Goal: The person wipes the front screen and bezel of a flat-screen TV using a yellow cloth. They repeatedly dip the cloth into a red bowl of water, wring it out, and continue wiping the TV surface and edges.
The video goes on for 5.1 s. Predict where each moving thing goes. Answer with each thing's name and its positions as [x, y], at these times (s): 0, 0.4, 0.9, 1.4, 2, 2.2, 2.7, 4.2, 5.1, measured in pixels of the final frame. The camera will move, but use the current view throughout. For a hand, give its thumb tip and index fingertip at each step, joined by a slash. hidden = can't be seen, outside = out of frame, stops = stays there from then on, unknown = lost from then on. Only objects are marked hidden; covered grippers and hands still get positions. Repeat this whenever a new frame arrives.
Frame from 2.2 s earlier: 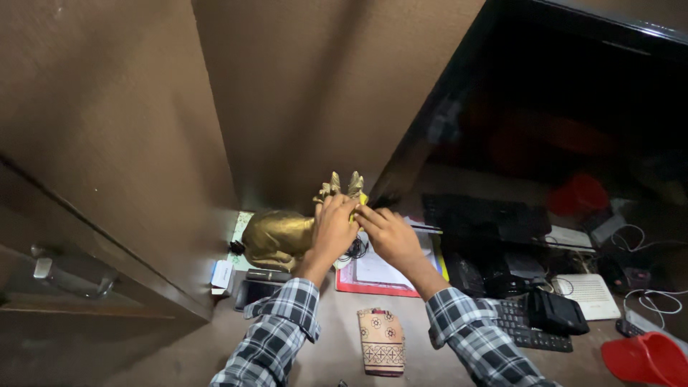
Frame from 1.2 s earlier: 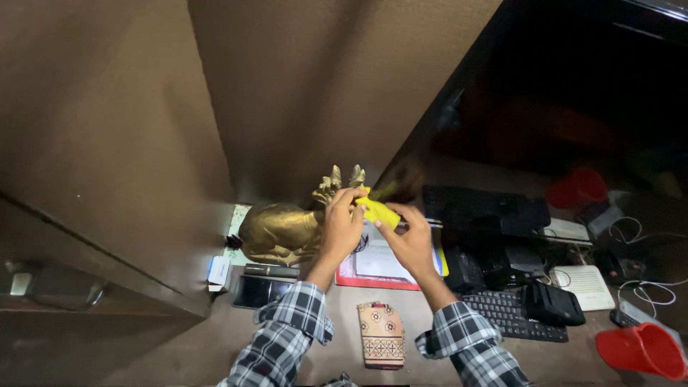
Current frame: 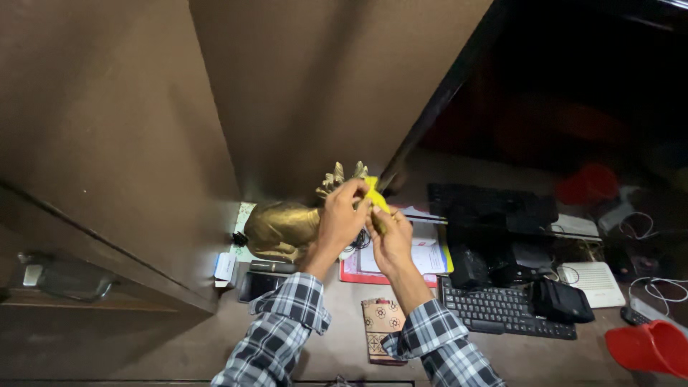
yellow cloth: [376, 198] [376, 196] [387, 195] [406, 160] [381, 166] [357, 206] [370, 258] [473, 247] [379, 231]
left hand: [368, 200]/[366, 185] [368, 196]/[364, 172] [374, 192]/[373, 167] [399, 168]/[400, 146] [380, 190]/[383, 171] [357, 220]/[362, 206] [349, 241]/[353, 231] [403, 254]/[397, 239] [376, 233]/[371, 228]
right hand: [379, 209]/[378, 208] [374, 205]/[377, 205] [383, 205]/[385, 201] [409, 190]/[407, 164] [390, 194]/[379, 178] [361, 230]/[355, 212] [376, 255]/[371, 244] [485, 247]/[482, 240] [389, 251]/[391, 237]

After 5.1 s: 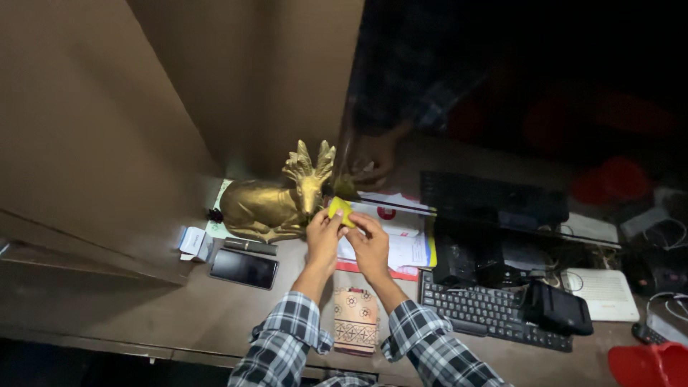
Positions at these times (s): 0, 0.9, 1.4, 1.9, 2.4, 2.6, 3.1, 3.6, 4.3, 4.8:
yellow cloth: [341, 211] [432, 232] [375, 213] [330, 222] [374, 228] [411, 230] [480, 240] [473, 241] [531, 254] [541, 254]
left hand: [338, 213]/[337, 207] [324, 181]/[322, 163] [327, 179]/[328, 169] [326, 180]/[327, 169] [330, 179]/[331, 167] [342, 194]/[335, 183] [406, 227]/[400, 218] [433, 233]/[427, 220] [485, 242]/[475, 229] [512, 247]/[501, 234]
right hand: [347, 230]/[351, 216] [438, 233]/[451, 231] [371, 218]/[381, 210] [344, 211]/[341, 205] [384, 217]/[379, 213] [426, 228]/[420, 220] [489, 238]/[488, 231] [484, 233]/[489, 230] [543, 249]/[540, 241] [549, 252]/[546, 243]

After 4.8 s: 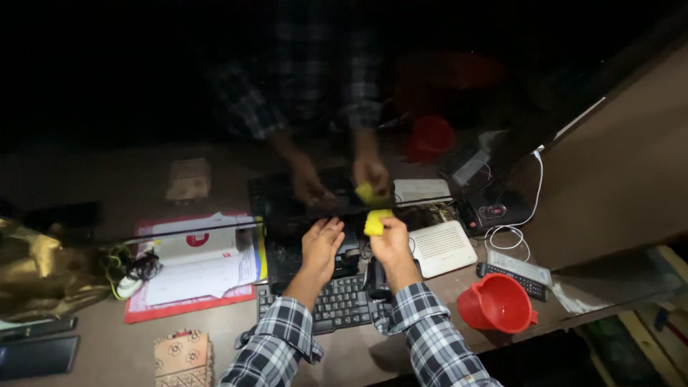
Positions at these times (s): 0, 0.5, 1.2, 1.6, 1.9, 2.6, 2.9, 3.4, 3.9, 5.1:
yellow cloth: [376, 223] [377, 225] [482, 209] [472, 213] [492, 202] [505, 199] [503, 194] [571, 181] outside outside
left hand: [333, 229]/[328, 217] [346, 230]/[336, 218] [399, 225]/[382, 213] [411, 226]/[389, 215] [420, 226]/[401, 215] [441, 222]/[425, 211] [469, 221]/[461, 209] [549, 205]/[544, 194] outside outside
right hand: [382, 218]/[379, 210] [383, 222]/[378, 210] [484, 210]/[484, 195] [473, 214]/[477, 196] [491, 205]/[498, 187] [500, 200]/[512, 183] [501, 194]/[509, 183] [583, 187]/[584, 158] outside outside

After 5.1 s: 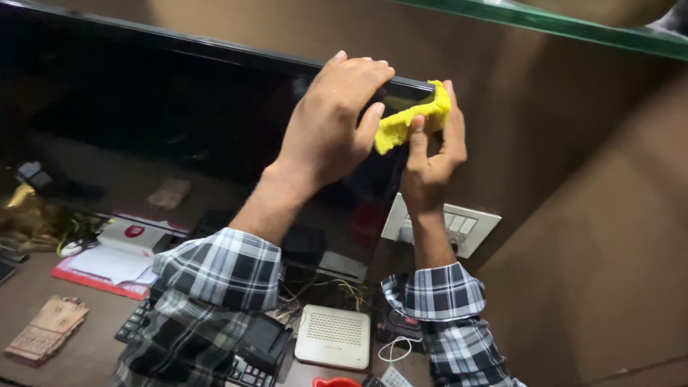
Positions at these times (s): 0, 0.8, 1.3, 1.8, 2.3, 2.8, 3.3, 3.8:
yellow cloth: [413, 117] [422, 149] [442, 127] [437, 133] [414, 146] [388, 197] [396, 196] [391, 179]
left hand: [378, 109]/[389, 71] [419, 128]/[435, 85] [426, 127]/[445, 93] [424, 138]/[452, 94] [411, 133]/[436, 85] [408, 130]/[436, 85] [405, 128]/[437, 86] [409, 138]/[434, 87]
right hand: [420, 117]/[444, 84] [408, 144]/[425, 119] [425, 126]/[453, 95] [423, 138]/[467, 95] [402, 152]/[424, 120] [395, 187]/[421, 158] [398, 189]/[428, 158] [399, 167]/[413, 141]

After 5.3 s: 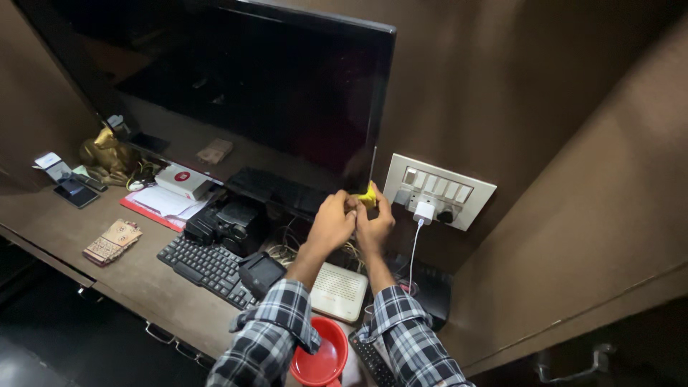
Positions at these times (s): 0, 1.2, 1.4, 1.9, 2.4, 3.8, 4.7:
yellow cloth: [367, 197] [367, 216] [377, 226] [375, 237] [372, 242] [370, 217] [365, 248]
left hand: [355, 211]/[349, 202] [353, 228]/[353, 218] [360, 221]/[360, 213] [360, 214]/[361, 209] [360, 217]/[361, 210] [361, 224]/[362, 214] [345, 231]/[349, 212]
right hand: [359, 201]/[373, 184] [365, 225]/[371, 207] [379, 230]/[382, 212] [374, 235]/[378, 228] [377, 236]/[376, 225] [373, 223]/[374, 212] [370, 248]/[369, 240]

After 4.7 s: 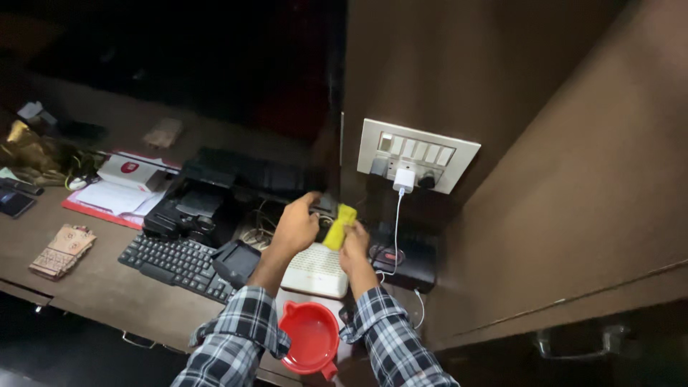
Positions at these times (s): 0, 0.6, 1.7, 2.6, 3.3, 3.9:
yellow cloth: [340, 227] [328, 219] [351, 48] [339, 89] [338, 136] outside
left hand: [315, 215]/[318, 194] [306, 226]/[310, 211] [260, 119]/[264, 77] outside [311, 21]/outside [303, 20]/outside
right hand: [345, 226]/[343, 218] [332, 224]/[344, 218] [365, 41]/[401, 4] [343, 102]/[339, 88] [339, 143]/[333, 132] [354, 21]/[349, 2]

